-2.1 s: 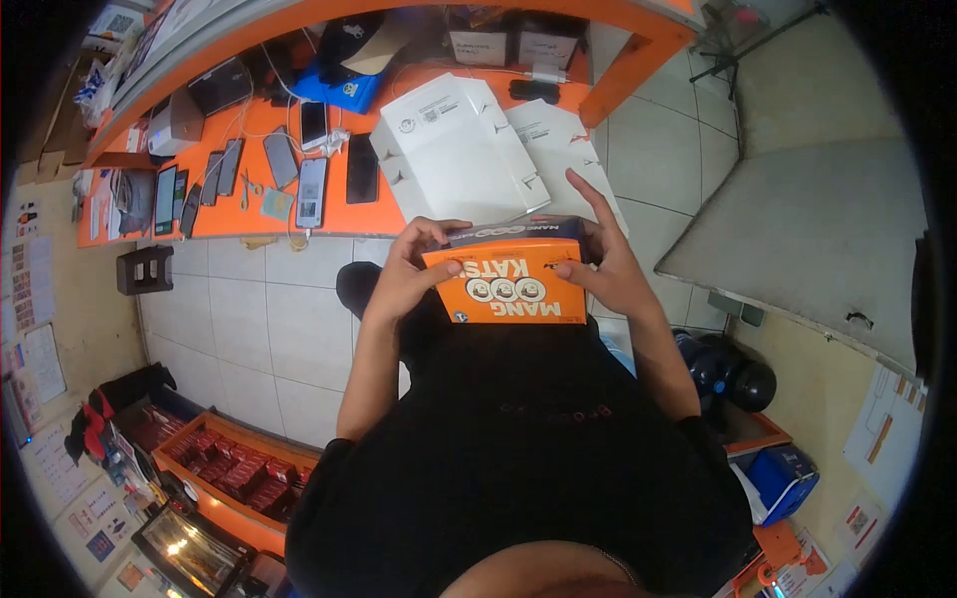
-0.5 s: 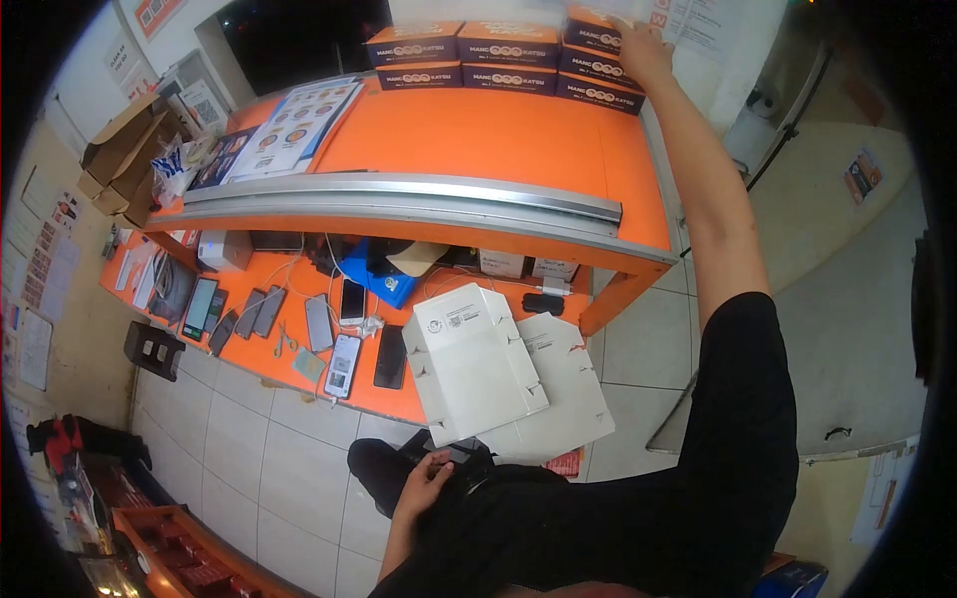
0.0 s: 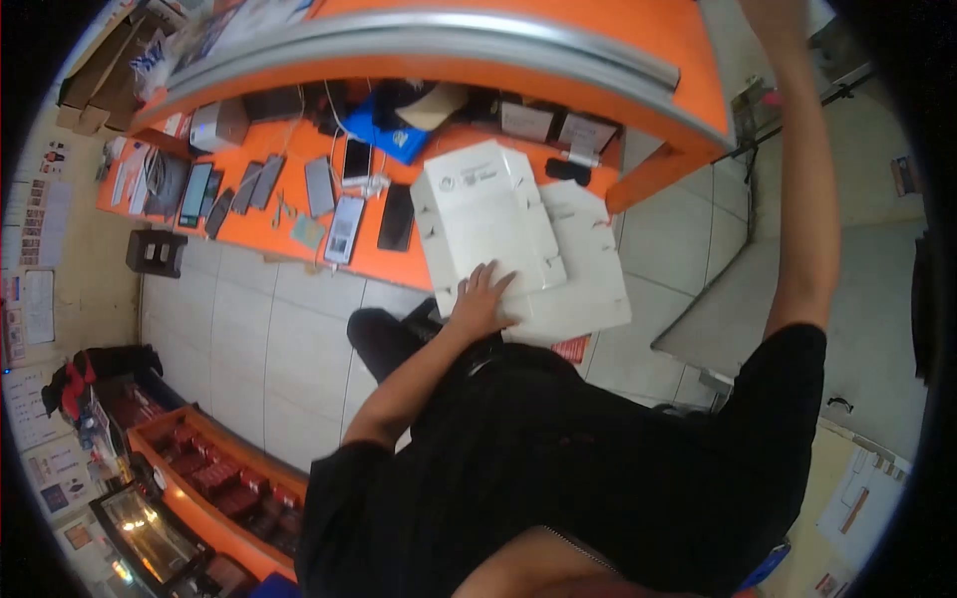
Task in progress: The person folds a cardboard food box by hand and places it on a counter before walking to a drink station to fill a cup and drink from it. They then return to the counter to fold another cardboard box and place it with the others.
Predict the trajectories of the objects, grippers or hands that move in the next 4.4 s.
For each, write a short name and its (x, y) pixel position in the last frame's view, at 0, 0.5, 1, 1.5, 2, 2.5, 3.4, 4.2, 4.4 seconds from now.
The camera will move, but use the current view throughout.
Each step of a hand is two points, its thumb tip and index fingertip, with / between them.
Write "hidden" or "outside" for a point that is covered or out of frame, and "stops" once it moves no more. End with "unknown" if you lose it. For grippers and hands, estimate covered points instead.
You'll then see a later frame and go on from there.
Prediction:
orange and navy cardboard food box: (486, 221) (491, 221) (500, 201) (537, 268) (520, 258) (529, 272) (510, 280) (531, 266) (518, 252)
left hand: (511, 314)/(512, 274) (501, 300)/(506, 276) (495, 253)/(495, 248) (529, 272)/(538, 266) (541, 276)/(545, 270) (551, 304)/(558, 290) (521, 273)/(509, 255) (495, 274)/(501, 268) (478, 251)/(495, 240)

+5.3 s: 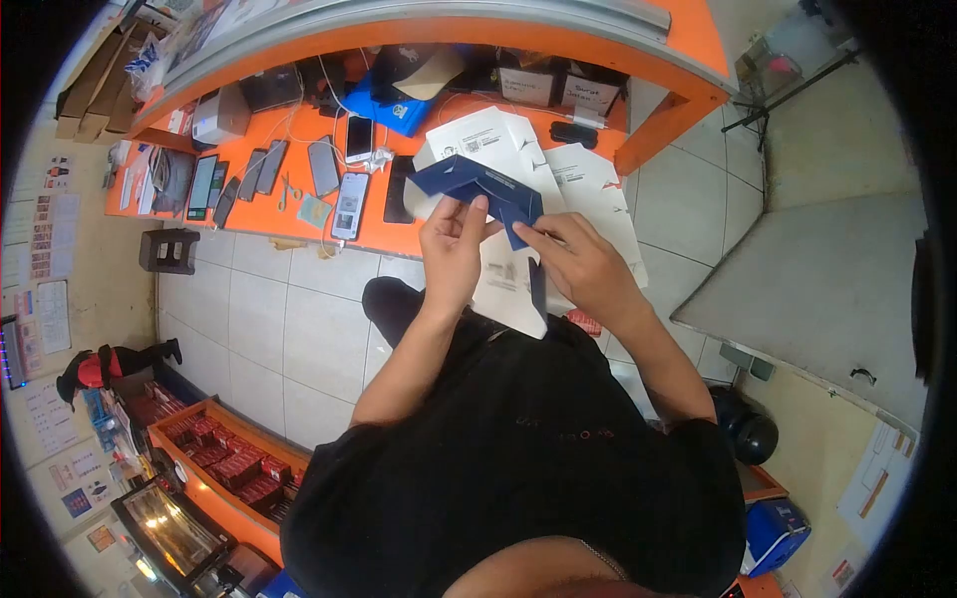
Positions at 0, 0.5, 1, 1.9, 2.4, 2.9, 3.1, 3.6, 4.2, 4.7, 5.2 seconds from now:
orange and navy cardboard food box: (493, 217) (489, 205) (509, 213) (515, 216) (550, 243) (560, 251) (552, 251) (468, 224) (489, 243) (486, 314) (447, 368)
left hand: (486, 198)/(491, 204) (497, 212)/(497, 218) (504, 223)/(517, 208) (516, 213)/(508, 200) (512, 302)/(515, 283) (489, 262)/(515, 151) (539, 282)/(524, 165) (411, 177)/(452, 169) (418, 200)/(473, 208) (414, 274)/(434, 258) (379, 385)/(378, 355)
right hand: (548, 255)/(526, 226) (528, 245)/(536, 223) (536, 233)/(544, 212) (533, 225)/(541, 207) (582, 241)/(584, 196) (638, 241)/(633, 175) (622, 225)/(595, 194) (560, 309)/(528, 268) (516, 265)/(539, 225) (528, 271)/(503, 258) (478, 294)/(468, 279)

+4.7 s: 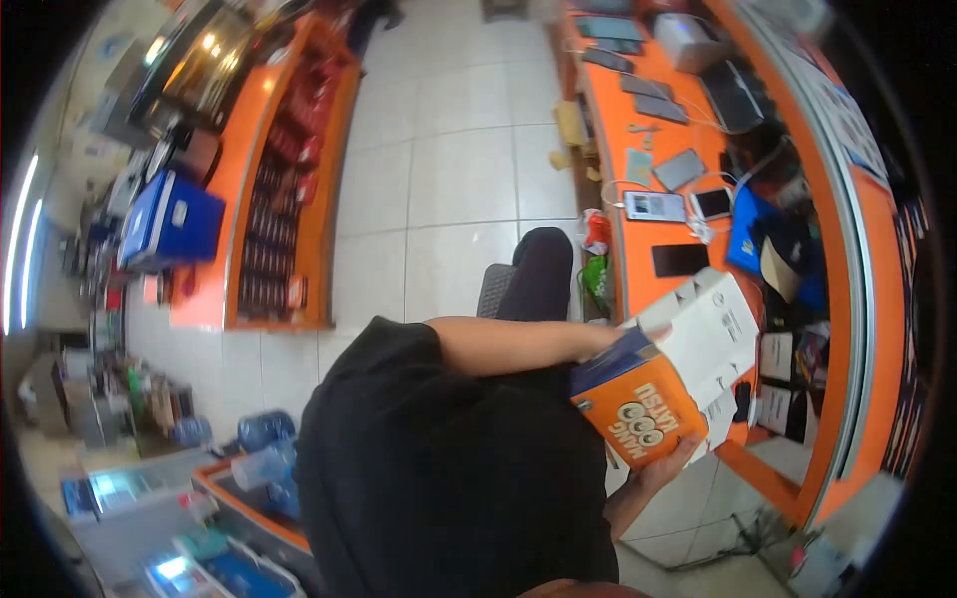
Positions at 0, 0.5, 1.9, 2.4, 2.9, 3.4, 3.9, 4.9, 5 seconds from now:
orange and navy cardboard food box: (640, 401) (610, 393) (645, 387) hidden hidden hidden hidden hidden hidden
left hand: (666, 328)/(666, 333) (597, 340)/(616, 327) (639, 324)/(639, 333) (675, 323)/(673, 353) (617, 288)/(625, 312) (611, 281)/(618, 300) (650, 386)/(679, 372) (674, 370)/(675, 364) (679, 366)/(679, 361)
right hand: (697, 437)/(691, 405) (681, 406)/(677, 384) (706, 420)/(687, 396) unknown

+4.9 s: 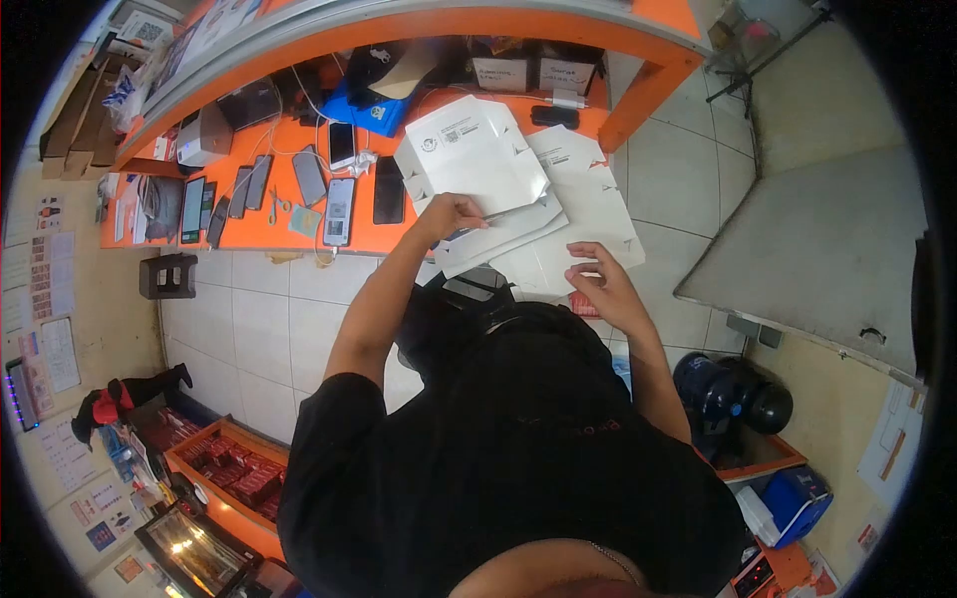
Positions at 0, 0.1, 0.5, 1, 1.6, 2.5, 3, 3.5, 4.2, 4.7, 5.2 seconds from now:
orange and navy cardboard food box: (471, 157) (469, 161) (533, 198) (482, 174) (481, 170) (492, 214) (502, 228) (472, 259) (431, 239) (427, 250) (426, 251)
left hand: (485, 223)/(481, 219) (483, 215)/(479, 213) (530, 287)/(543, 261) (494, 191)/(502, 185) (545, 239)/(545, 215) (530, 237)/(513, 236) (512, 244)/(492, 233) (502, 253)/(503, 213) (455, 256)/(464, 243) (417, 258)/(428, 251) (427, 261)/(431, 248)
right hand: (570, 274)/(573, 249) (563, 276)/(565, 253) (581, 230)/(591, 216) (567, 273)/(562, 244) (549, 263)/(569, 247) (557, 237)/(581, 233) (542, 246)/(562, 232) (513, 276)/(534, 239) (475, 285)/(443, 246) (465, 250)/(452, 226) (462, 270)/(458, 254)

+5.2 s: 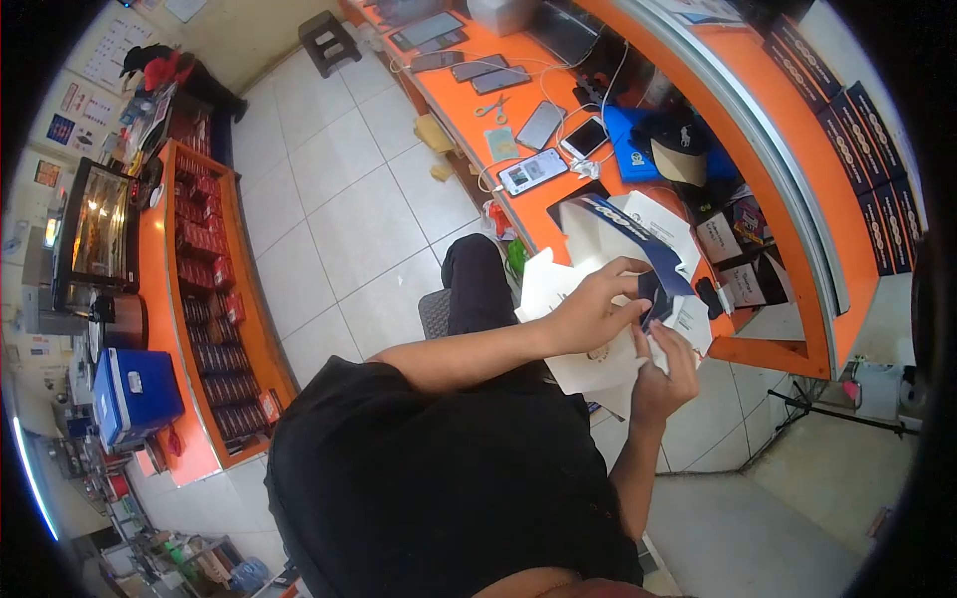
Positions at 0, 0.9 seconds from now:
orange and navy cardboard food box: (621, 292) (658, 323)
right hand: (639, 333)/(657, 325) (665, 343)/(678, 349)

